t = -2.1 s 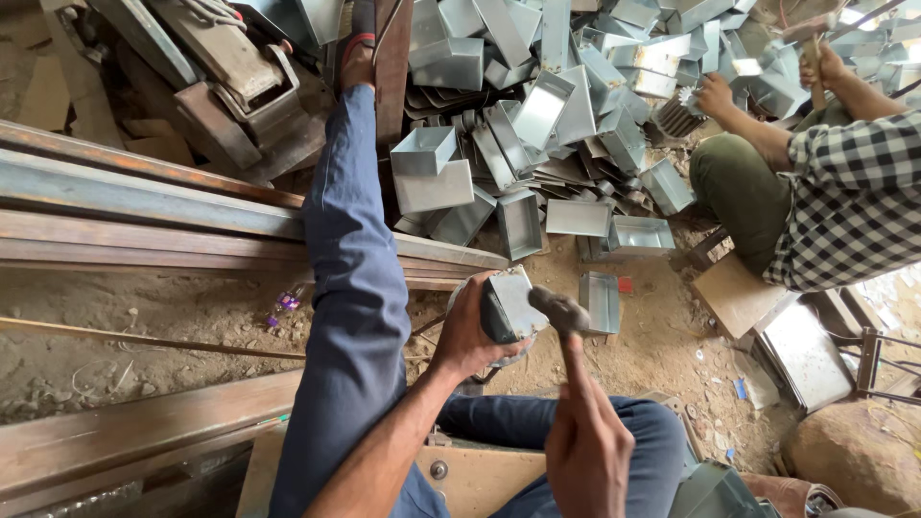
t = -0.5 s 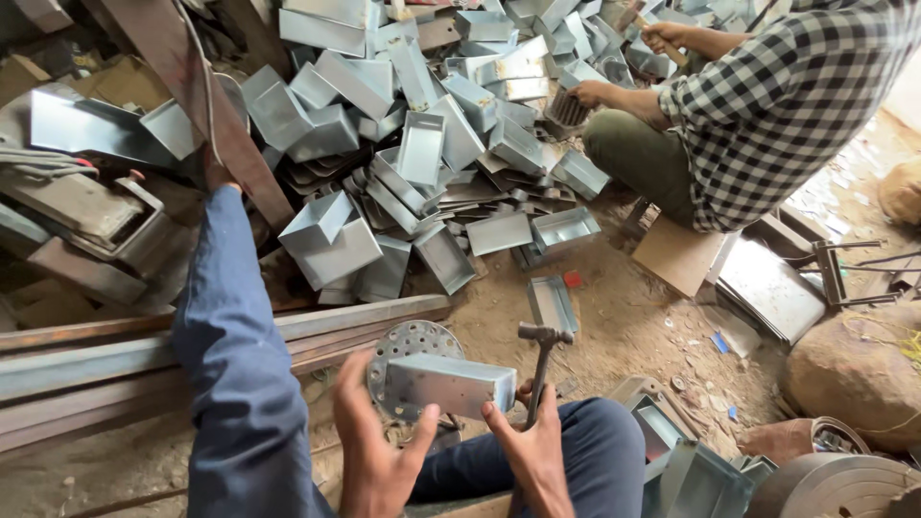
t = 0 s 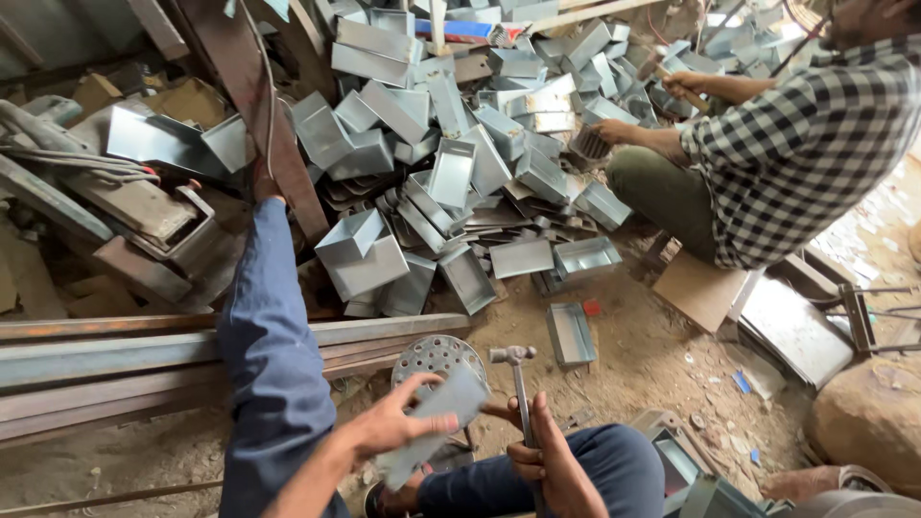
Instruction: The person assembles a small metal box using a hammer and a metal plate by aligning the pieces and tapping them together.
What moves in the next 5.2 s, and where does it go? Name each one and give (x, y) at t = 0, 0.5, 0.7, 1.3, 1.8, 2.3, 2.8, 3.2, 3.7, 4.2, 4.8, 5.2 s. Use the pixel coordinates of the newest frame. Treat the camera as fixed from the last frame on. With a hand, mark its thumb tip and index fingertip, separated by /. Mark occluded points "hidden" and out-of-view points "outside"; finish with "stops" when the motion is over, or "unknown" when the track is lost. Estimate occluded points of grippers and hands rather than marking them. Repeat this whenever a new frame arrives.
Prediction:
small sheet-metal box: (436, 422) (403, 362) (408, 359) (416, 352) (411, 354) (408, 357) (445, 361) (458, 416) (469, 381) (455, 380) (423, 329) (423, 329)
ball-peen hammer: (521, 404) (467, 406) (470, 410) (470, 406) (464, 409) (471, 401) (506, 386) (528, 397) (521, 395) (517, 384) (509, 385) (485, 382)
left hand: (451, 426)/(440, 384) (409, 350)/(398, 344) (410, 347)/(402, 332) (416, 344)/(406, 327) (413, 341)/(405, 325) (410, 347)/(404, 329) (414, 354)/(397, 306) (427, 421)/(442, 397) (469, 415)/(446, 384) (460, 437)/(451, 347) (451, 361)/(393, 309) (448, 361)/(392, 311)
right hand: (542, 396)/(511, 411) (466, 426)/(463, 422) (470, 426)/(468, 425) (463, 426)/(465, 422) (462, 425)/(467, 431) (447, 401)/(451, 405) (475, 399)/(494, 390) (490, 415)/(505, 408) (486, 390)/(504, 397) (472, 405)/(502, 385) (520, 417)/(517, 374) (499, 420)/(485, 378)

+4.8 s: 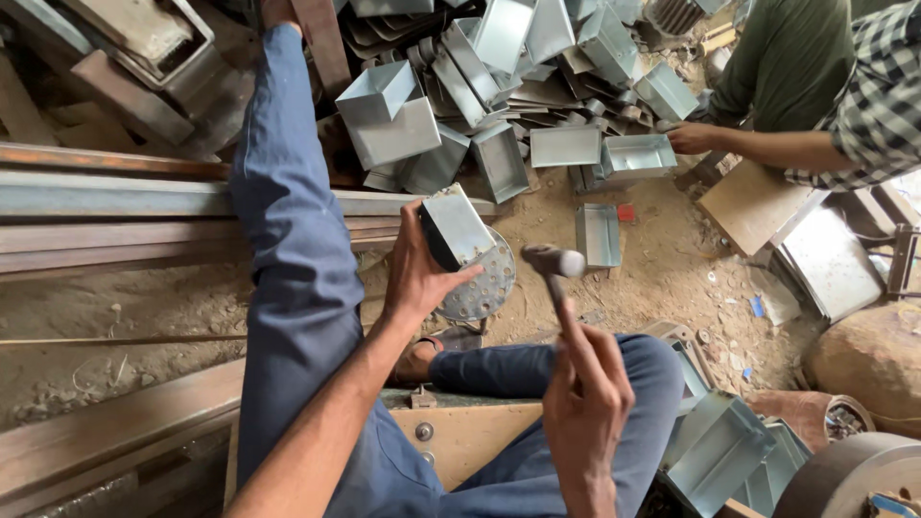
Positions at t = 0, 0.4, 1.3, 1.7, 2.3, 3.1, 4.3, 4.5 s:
small sheet-metal box: (456, 230) (457, 230) (458, 232) (455, 291) (463, 269) stops
ball-peen hammer: (561, 309) (531, 301) (555, 331) (529, 344) (543, 287) (490, 262) (504, 280) (533, 317)
left hand: (483, 270)/(425, 202) (480, 270)/(425, 204) (483, 273)/(422, 201) (468, 272)/(435, 243) (468, 297)/(435, 257) (461, 302)/(439, 255) (466, 299)/(443, 266) (470, 305)/(441, 262)
right hand: (566, 344)/(575, 299) (539, 343)/(533, 298) (541, 360)/(561, 322) (527, 361)/(537, 328) (544, 325)/(549, 285) (518, 283)/(511, 249) (527, 309)/(523, 268) (525, 345)/(541, 308)

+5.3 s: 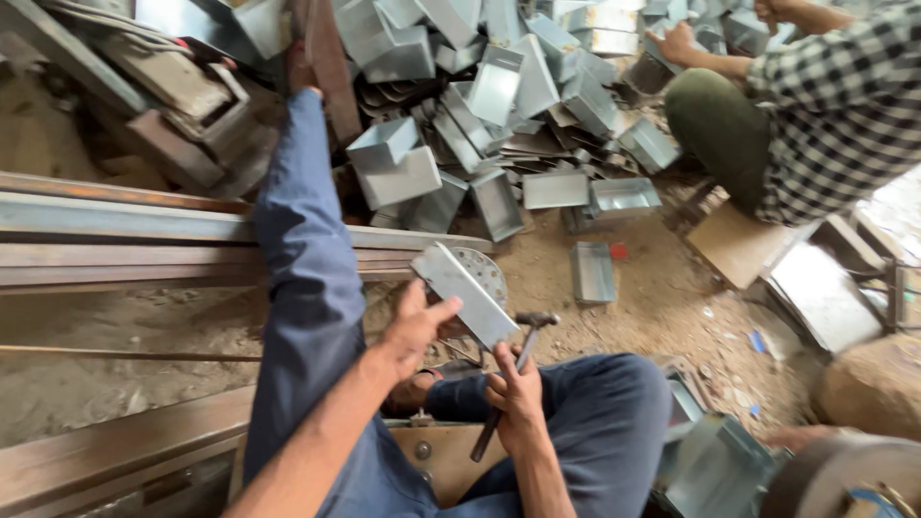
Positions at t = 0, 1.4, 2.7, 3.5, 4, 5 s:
ball-peen hammer: (518, 367) (516, 309) (510, 336) (516, 335) (520, 339) (502, 346)
left hand: (458, 298)/(453, 278) (442, 284)/(443, 274) (455, 279)/(438, 252) (454, 275)/(438, 243) (451, 275)/(441, 245) (448, 262)/(445, 244)
right hand: (506, 347)/(507, 351) (517, 335)/(528, 291) (506, 349)/(508, 330) (507, 346)/(500, 331) (514, 346)/(503, 354) (500, 351)/(489, 349)

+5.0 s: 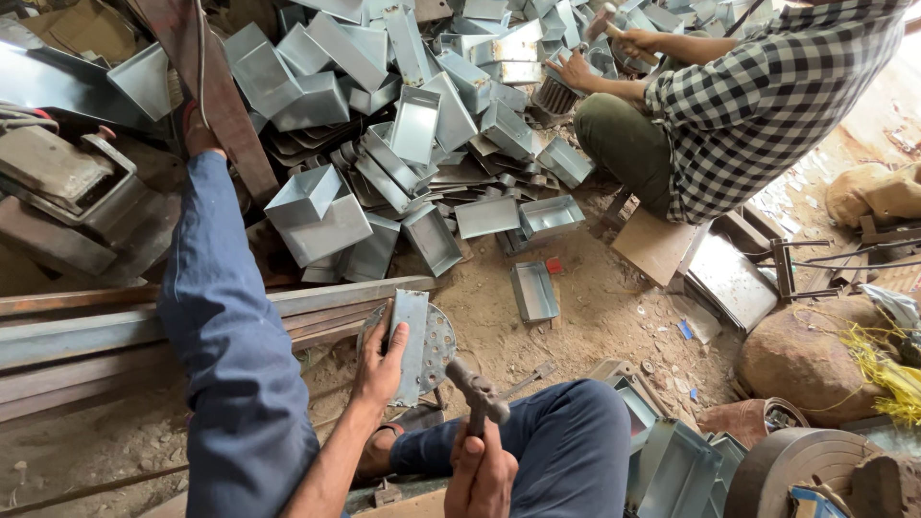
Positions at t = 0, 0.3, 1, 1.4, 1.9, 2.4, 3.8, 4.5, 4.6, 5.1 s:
small sheet-metal box: (407, 345) (417, 330) (410, 339) (407, 339) (403, 342) (427, 350) (433, 370) (432, 337) (404, 337) (372, 346)
ball-peen hammer: (476, 422) (448, 387) (503, 350) (485, 358) (478, 378) (499, 383) (492, 392) (517, 374) (518, 376) (489, 377)
left hand: (403, 325)/(396, 301) (408, 317)/(399, 292) (410, 323)/(393, 296) (408, 323)/(392, 298) (406, 328)/(346, 308) (431, 335)/(389, 326) (441, 358)/(379, 317) (443, 339)/(427, 329) (417, 334)/(414, 326) (378, 338)/(358, 333)
right hand: (476, 431)/(462, 424) (457, 399)/(454, 404) (494, 361)/(485, 371) (485, 361)/(473, 382) (451, 367)/(461, 370) (476, 371)/(496, 369) (468, 375)/(488, 376) (512, 351)/(496, 357) (518, 354)/(496, 358) (485, 367)/(476, 370)

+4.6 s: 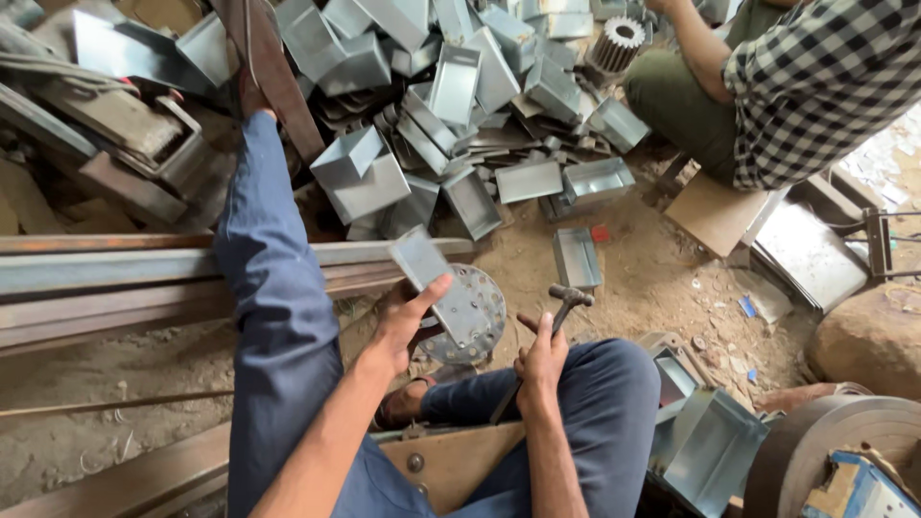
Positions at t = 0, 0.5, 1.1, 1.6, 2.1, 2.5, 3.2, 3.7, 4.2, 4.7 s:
small sheet-metal box: (436, 288) (410, 299) (406, 300) (411, 301) (411, 305) (412, 302) (418, 303) (396, 302) (405, 311) (420, 321)
ball-peen hammer: (548, 338) (519, 335) (500, 322) (500, 337) (513, 356) (506, 358) (501, 349) stops
left hand: (446, 283)/(448, 281) (414, 290)/(399, 289) (413, 289)/(398, 288) (417, 292)/(401, 290) (416, 296)/(407, 292) (419, 295)/(414, 294) (418, 297)/(388, 295) (382, 278)/(413, 290) (410, 297)/(410, 280) (426, 308)/(404, 273)
right hand: (549, 316)/(528, 320) (515, 325)/(507, 329) (501, 330)/(512, 286) (496, 347)/(514, 305) (495, 348)/(510, 336) (490, 350)/(502, 337) (499, 343)/(514, 327) (494, 341)/(519, 305) (487, 343)/(489, 332) (484, 340)/(491, 329)

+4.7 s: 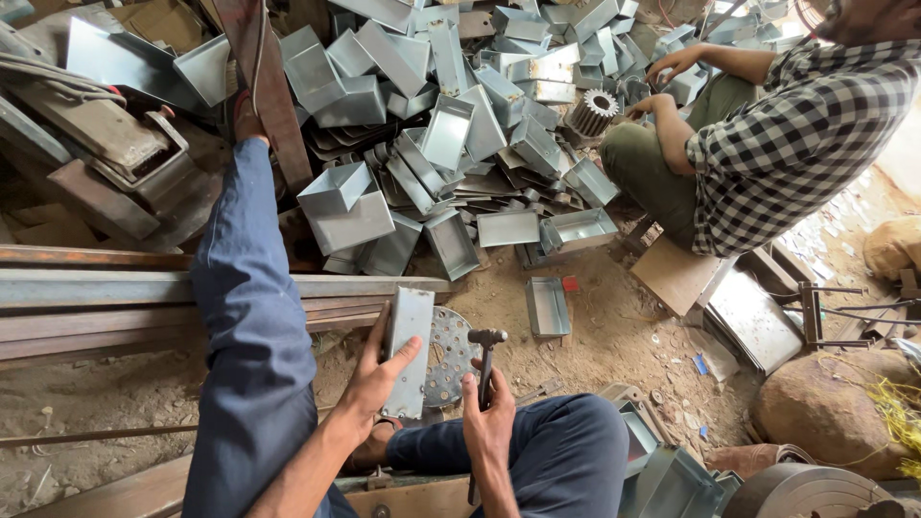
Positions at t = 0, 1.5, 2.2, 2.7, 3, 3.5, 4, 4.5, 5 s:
small sheet-metal box: (407, 353) (410, 348) (414, 349) (422, 339) (435, 335) (447, 331) (432, 331) (430, 332) (424, 324)
ball-peen hammer: (484, 386) (461, 408) (490, 408) (491, 402) (502, 411) (496, 416) (503, 371) (494, 346) (488, 374)
left hand: (416, 340)/(392, 302) (418, 334)/(396, 317) (424, 332)/(400, 314) (439, 352)/(403, 317) (413, 324)/(411, 322) (425, 327)/(433, 299) (416, 339)/(429, 311) (417, 321)/(426, 312) (409, 330)/(421, 308)
right hand: (468, 375)/(475, 363) (456, 427)/(461, 430) (487, 401)/(479, 385) (489, 397)/(487, 378) (503, 401)/(500, 381) (502, 400)/(494, 385) (505, 396)/(516, 345) (493, 366)/(500, 317) (483, 388)/(500, 350)

